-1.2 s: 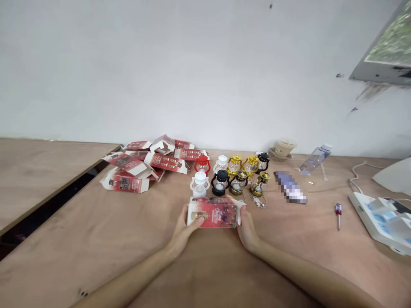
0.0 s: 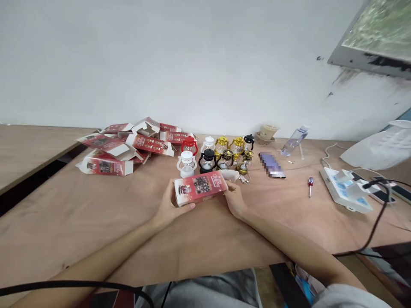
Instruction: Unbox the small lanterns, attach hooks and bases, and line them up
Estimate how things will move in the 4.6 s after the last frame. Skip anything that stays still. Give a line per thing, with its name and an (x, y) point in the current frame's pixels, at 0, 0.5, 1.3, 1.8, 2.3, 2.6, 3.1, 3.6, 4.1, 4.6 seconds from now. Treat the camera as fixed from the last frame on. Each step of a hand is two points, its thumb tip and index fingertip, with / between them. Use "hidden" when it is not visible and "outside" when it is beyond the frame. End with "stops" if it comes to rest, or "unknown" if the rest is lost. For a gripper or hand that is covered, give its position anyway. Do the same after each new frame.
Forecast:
red printed cardboard lantern box: (202, 187) (201, 195) (176, 138) (192, 134) (200, 136) (199, 137) (202, 143) (201, 159) (201, 166) (204, 166)
small red lantern: hidden hidden (233, 194) (239, 192) (237, 202) stops
left hand: (195, 204)/(185, 186) (193, 213)/(185, 189) (182, 161)/(176, 120) (196, 154)/(186, 117) (205, 145)/(193, 123) (202, 144)/(198, 118) (197, 146)/(203, 125) (189, 155)/(200, 147) (191, 165)/(198, 154) (205, 185)/(193, 158)
right hand: (217, 188)/(216, 187) (214, 192)/(214, 193) (223, 179)/(227, 186) (235, 170)/(236, 173) (199, 149)/(216, 136) (203, 146)/(215, 141) (218, 152)/(212, 129) (214, 154)/(203, 140) (215, 156)/(194, 143) (226, 160)/(205, 150)

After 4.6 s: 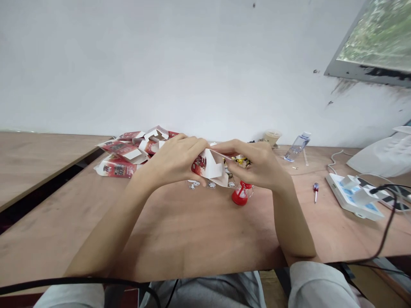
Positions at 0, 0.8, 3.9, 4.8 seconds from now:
red printed cardboard lantern box: (211, 166) (206, 153) (137, 143) (137, 143)
small red lantern: (241, 193) (241, 193) (241, 194) (210, 194)
thin wire lantern hook: (249, 191) (249, 191) hidden (223, 185)
left hand: (211, 183)/(201, 159) (182, 143)/(189, 151) unknown
right hand: (230, 159)/(212, 150) (216, 155)/(208, 152) (239, 200)/(240, 181) (235, 191)/(229, 193)

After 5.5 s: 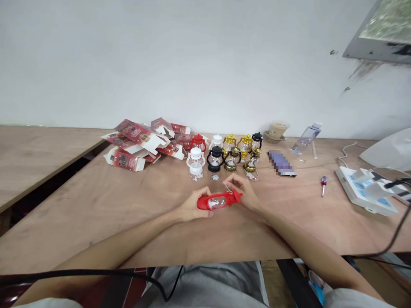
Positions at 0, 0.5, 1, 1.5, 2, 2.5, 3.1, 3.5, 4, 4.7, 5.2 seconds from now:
small red lantern: (219, 201) (213, 189) (213, 186) (213, 194) (201, 190) (201, 194) (204, 194) (204, 195) (207, 200) (204, 203) (206, 204)
thin wire lantern hook: (229, 187) (231, 191) (254, 183) (268, 179) (261, 174) stops
left hand: (214, 216)/(207, 202) (215, 204)/(206, 193) (215, 200)/(207, 191) (213, 199)/(206, 185) (208, 192)/(203, 180) (208, 197)/(210, 185) (202, 196)/(208, 184) (203, 196)/(209, 184) (208, 200)/(214, 189) (208, 201)/(216, 190) (211, 204)/(217, 193)
right hand: (225, 181)/(228, 187) (234, 177)/(233, 182) (275, 165)/(275, 167) (273, 176)/(269, 179) (226, 191)/(223, 190) (212, 199)/(209, 202) (260, 160)/(262, 153) (259, 162)/(258, 163) (215, 200)/(212, 201) (215, 202)/(213, 204) (214, 206)/(213, 205)

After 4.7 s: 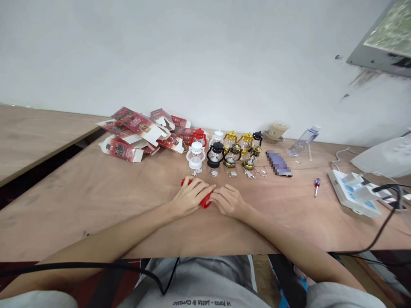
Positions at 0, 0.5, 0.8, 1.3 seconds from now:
right hand: (214, 197)/(212, 199) (213, 201)/(212, 200) (214, 200)/(211, 201) (249, 171)/(246, 173)

